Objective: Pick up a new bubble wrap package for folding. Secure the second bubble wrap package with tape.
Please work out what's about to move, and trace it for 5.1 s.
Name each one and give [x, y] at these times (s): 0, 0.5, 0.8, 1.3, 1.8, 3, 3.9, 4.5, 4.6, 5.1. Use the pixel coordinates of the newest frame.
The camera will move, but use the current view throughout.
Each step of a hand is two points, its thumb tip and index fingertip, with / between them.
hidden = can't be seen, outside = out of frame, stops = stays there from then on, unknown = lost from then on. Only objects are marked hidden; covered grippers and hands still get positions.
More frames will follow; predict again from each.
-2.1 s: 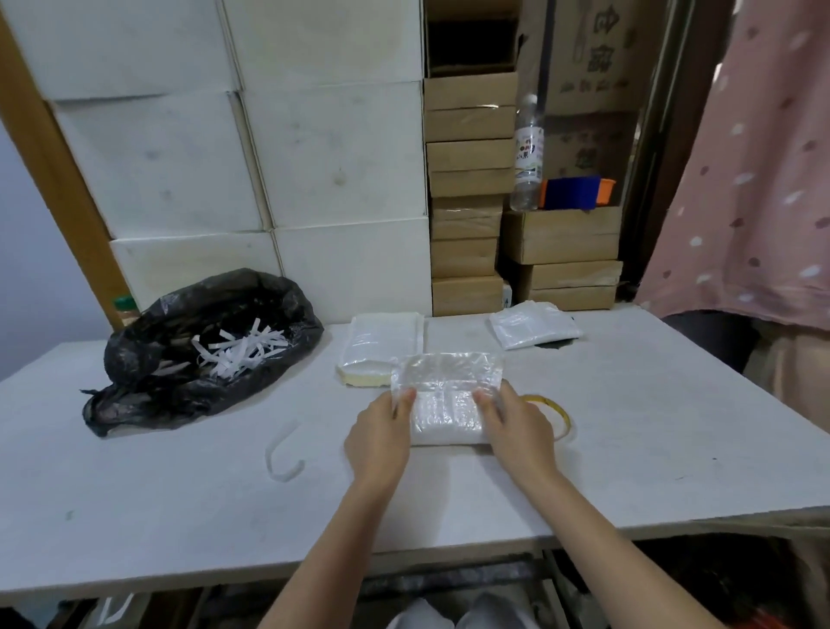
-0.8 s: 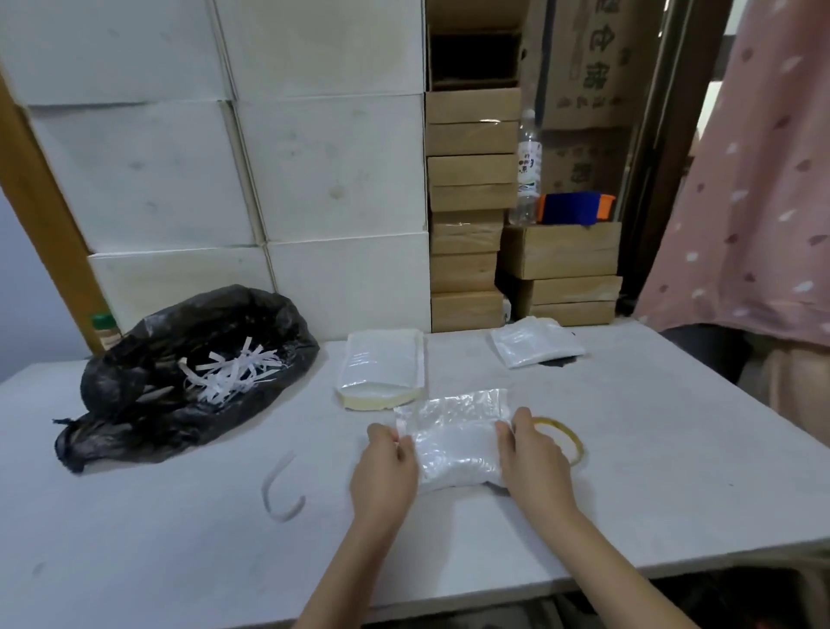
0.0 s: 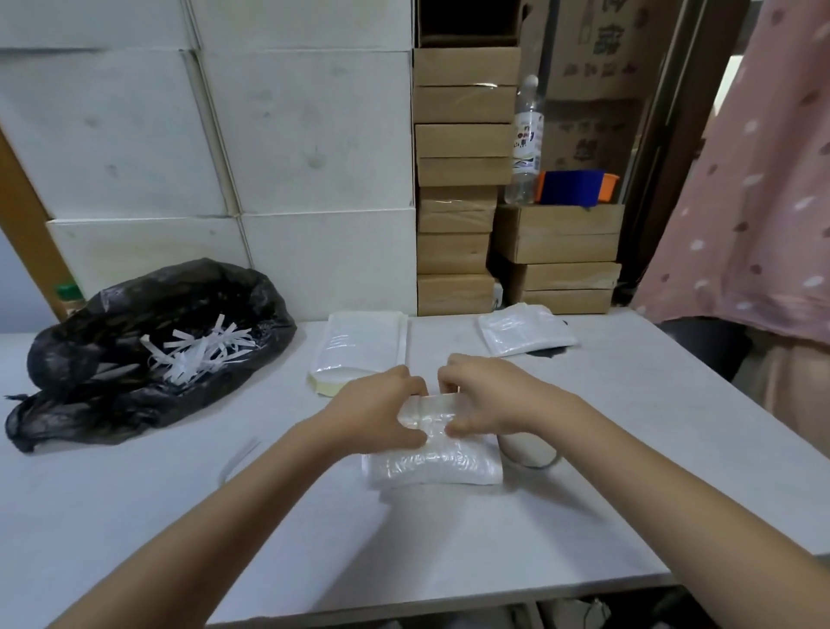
white bubble wrap package: [434, 447] [436, 454] [434, 459] [432, 467] [454, 467] [404, 476] stops
white tape roll with yellow core: [525, 444] [525, 444] [525, 444] [525, 444] [525, 444] [443, 409] [448, 408] [448, 417] [447, 417] [441, 417]
left hand: [427, 430]/[425, 400] [409, 491]/[408, 449] [436, 518]/[418, 431] [441, 512]/[425, 427] [418, 460]/[432, 438] [412, 423]/[410, 408] [407, 430]/[399, 419] [409, 434]/[401, 415] [409, 434]/[404, 413] [404, 434]/[396, 432]
right hand: [444, 424]/[449, 397] [484, 458]/[471, 452] [479, 508]/[449, 438] [428, 478]/[452, 413] [520, 450]/[534, 389] [420, 434]/[457, 382] [407, 438]/[454, 387] [409, 438]/[459, 377] [407, 436]/[455, 380] [399, 440]/[464, 373]

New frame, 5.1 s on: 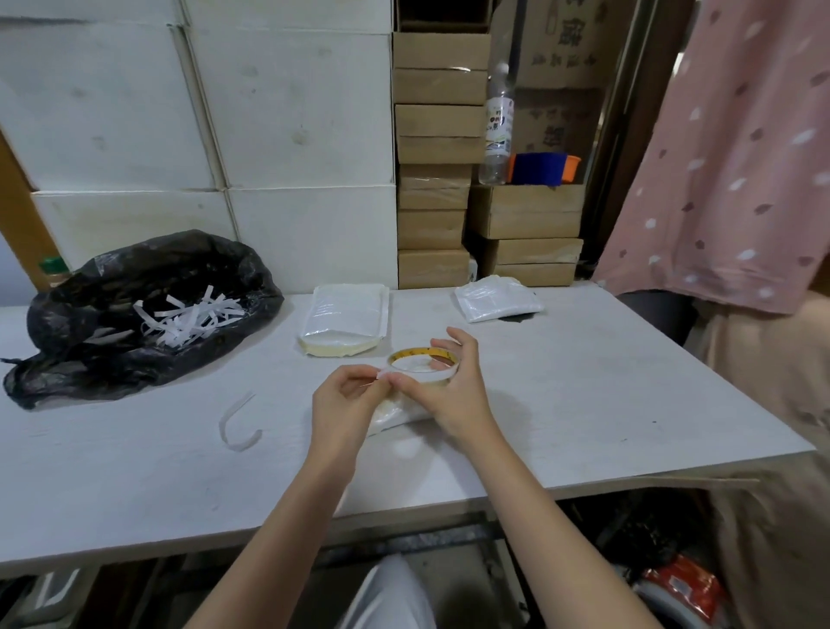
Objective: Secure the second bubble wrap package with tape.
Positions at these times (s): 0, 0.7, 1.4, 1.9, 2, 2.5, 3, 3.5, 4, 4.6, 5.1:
white bubble wrap package: [397, 412] [397, 412] [397, 412] [397, 412] [397, 412] [397, 412] [397, 412] [385, 396] [401, 389] [414, 388] [421, 386]
white tape roll with yellow core: [421, 364] [435, 355] [433, 359] [427, 365] [429, 370] [421, 369] [424, 359] [431, 358] [447, 354] [472, 344] [480, 368]
left hand: [389, 375]/[382, 373] [374, 371]/[373, 377] [364, 385]/[360, 394] [366, 390]/[358, 401] [367, 389]/[359, 401] [362, 399]/[356, 400] [376, 388]/[349, 379] [371, 389]/[362, 389] [394, 398]/[406, 390] [391, 406]/[402, 400] [421, 413]/[426, 391]
right hand: [385, 378]/[441, 325] [392, 358]/[438, 331] [384, 381]/[443, 332] [384, 387]/[444, 324] [386, 388]/[447, 330] [380, 393]/[429, 333] [376, 380]/[433, 322] [400, 375]/[447, 313] [408, 375]/[460, 324] [435, 364]/[484, 309] [439, 369]/[488, 345]

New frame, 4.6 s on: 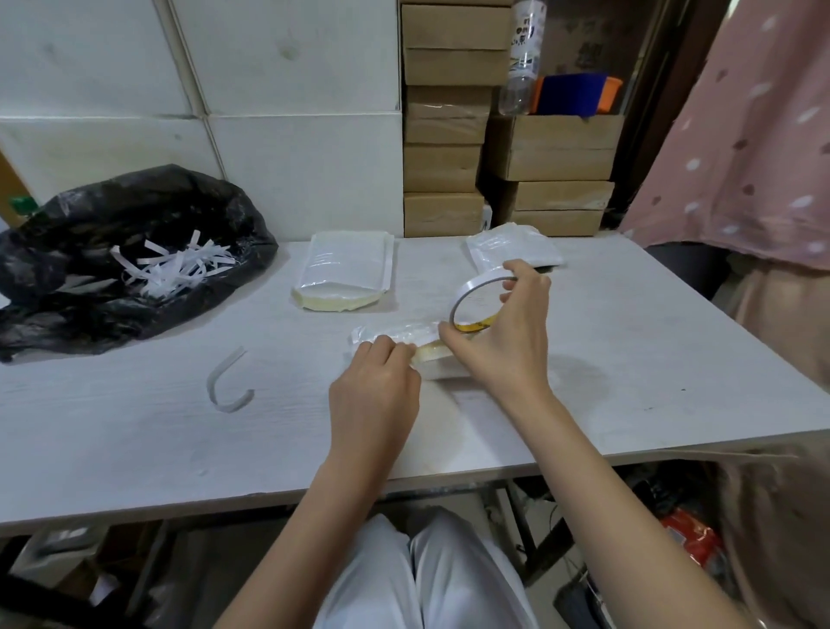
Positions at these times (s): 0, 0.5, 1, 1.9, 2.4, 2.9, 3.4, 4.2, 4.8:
white tape roll with yellow core: [485, 301] [496, 326] [512, 325] [521, 333] [513, 341] [513, 339] [515, 344] [524, 358] [524, 358]
left hand: [393, 368]/[405, 361] [426, 376]/[431, 352] [425, 379]/[431, 347] [429, 379]/[431, 351] [474, 390]/[448, 353] [472, 380]/[457, 351] [466, 383]/[456, 355] [452, 358]/[451, 342] [468, 332]/[470, 333]
right hand: [442, 323]/[501, 261] [447, 328]/[503, 302] [461, 335]/[517, 300] [470, 343]/[521, 323] [482, 355]/[491, 353] [477, 353]/[480, 358] [489, 344]/[487, 345] [490, 346]/[484, 356] [476, 339]/[468, 347]

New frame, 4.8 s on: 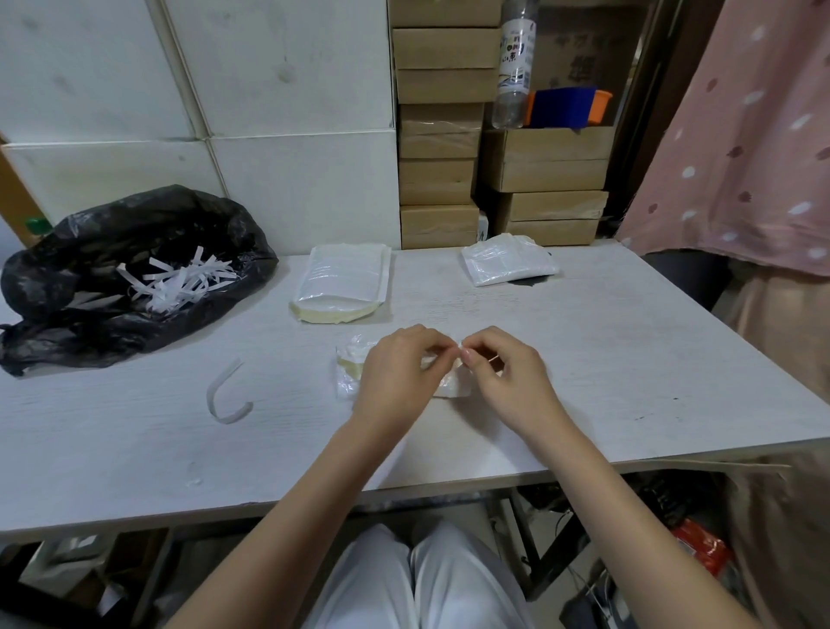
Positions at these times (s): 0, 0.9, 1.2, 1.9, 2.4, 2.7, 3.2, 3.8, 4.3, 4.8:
white bubble wrap package: [402, 368] [417, 373] [417, 374] [422, 369] [398, 370] [395, 370] [394, 369] [397, 366] [395, 371] [390, 371]
white tape backing strip: hidden hidden hidden [401, 331] [315, 344] [276, 350] [259, 363] [237, 378] stops
left hand: [456, 343]/[459, 344] [459, 338]/[452, 346] [450, 334]/[449, 343] [384, 324]/[401, 326] [294, 322]/[299, 317] [226, 337]/[226, 331] [229, 337]/[241, 345] [363, 331]/[359, 342] [352, 334]/[329, 340] [382, 353]/[382, 327]
right hand: [465, 350]/[457, 358] [462, 346]/[454, 354] [461, 346]/[455, 355] [471, 349]/[467, 357] [460, 352]/[460, 364] [459, 354]/[458, 365] [469, 351]/[455, 355] [429, 321]/[448, 333] [432, 328]/[442, 334] [388, 351]/[388, 325]

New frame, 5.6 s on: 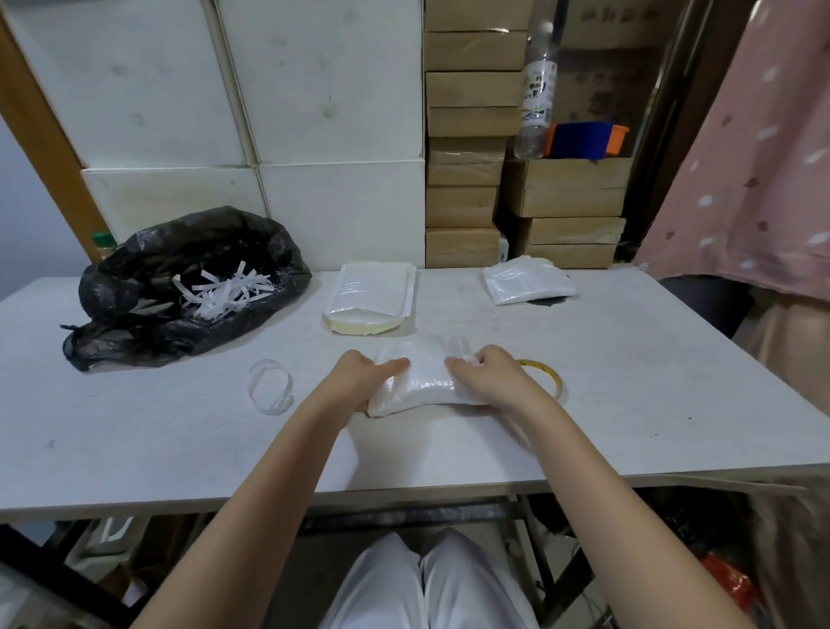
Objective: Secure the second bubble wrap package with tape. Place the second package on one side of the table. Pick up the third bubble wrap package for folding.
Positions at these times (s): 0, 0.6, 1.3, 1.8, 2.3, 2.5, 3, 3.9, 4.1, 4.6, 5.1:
white bubble wrap package: [424, 376] [456, 283] stops
white bubble wrap package: [371, 297] [371, 297] [371, 297] [364, 294] [355, 295] [369, 324] [416, 410] [425, 423] [422, 407] [418, 370] [415, 371]
left hand: [405, 363]/[373, 380] [439, 272]/[419, 279] [378, 268]/[367, 268] [353, 289]/[338, 287] [340, 288]/[328, 288] [356, 315]/[337, 314] [393, 395]/[365, 380] [362, 441]/[394, 402] [358, 435]/[390, 409] [377, 354]/[367, 378] [359, 364]/[359, 364]
right hand: [447, 357]/[469, 374] [482, 276]/[496, 273] [425, 244]/[427, 244] [385, 298]/[388, 293] [395, 284]/[396, 282] [414, 302]/[418, 302] [459, 377]/[466, 377] [497, 435]/[456, 404] [468, 432]/[454, 415] [454, 367]/[463, 371] [460, 362]/[466, 358]

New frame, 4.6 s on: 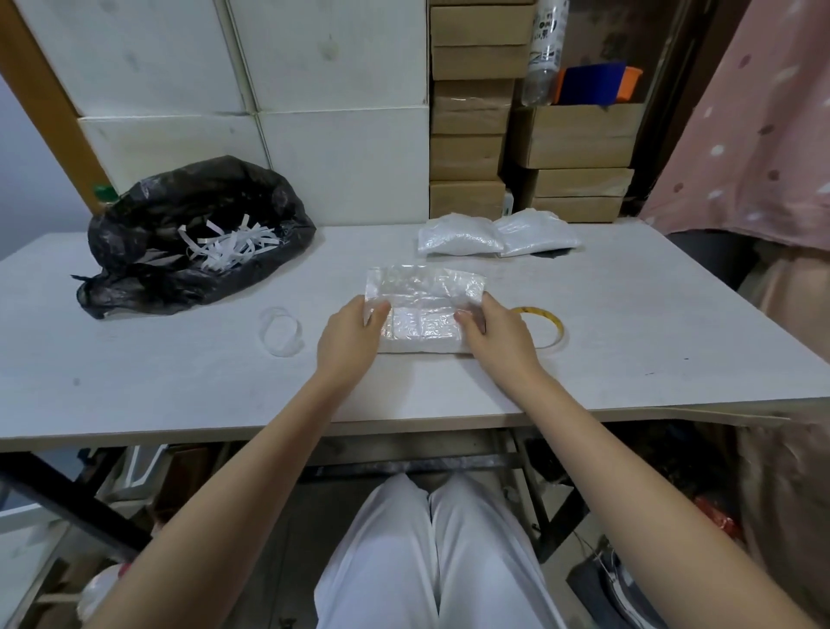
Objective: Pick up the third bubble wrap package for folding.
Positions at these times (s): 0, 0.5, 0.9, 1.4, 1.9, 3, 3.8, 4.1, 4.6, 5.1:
white bubble wrap package: [424, 310] [420, 313] [421, 311] [420, 315] [422, 315] [424, 318] [426, 325] [429, 326] [430, 333] [424, 322]
left hand: [383, 298]/[374, 322] [365, 309]/[365, 311] [376, 309]/[369, 308] [382, 299]/[369, 304] [386, 294]/[371, 286] [413, 316]/[395, 271] [402, 306]/[395, 302] [375, 320]/[391, 323] [407, 357]/[413, 331] [416, 365]/[421, 341]
right hand: [458, 310]/[467, 315] [463, 308]/[470, 304] [397, 313]/[399, 288] [392, 349]/[407, 294] [410, 367]/[421, 316] [441, 315]/[457, 270] [460, 313]/[461, 306] [478, 315]/[455, 297] [482, 351]/[459, 336] [422, 338]/[420, 296]

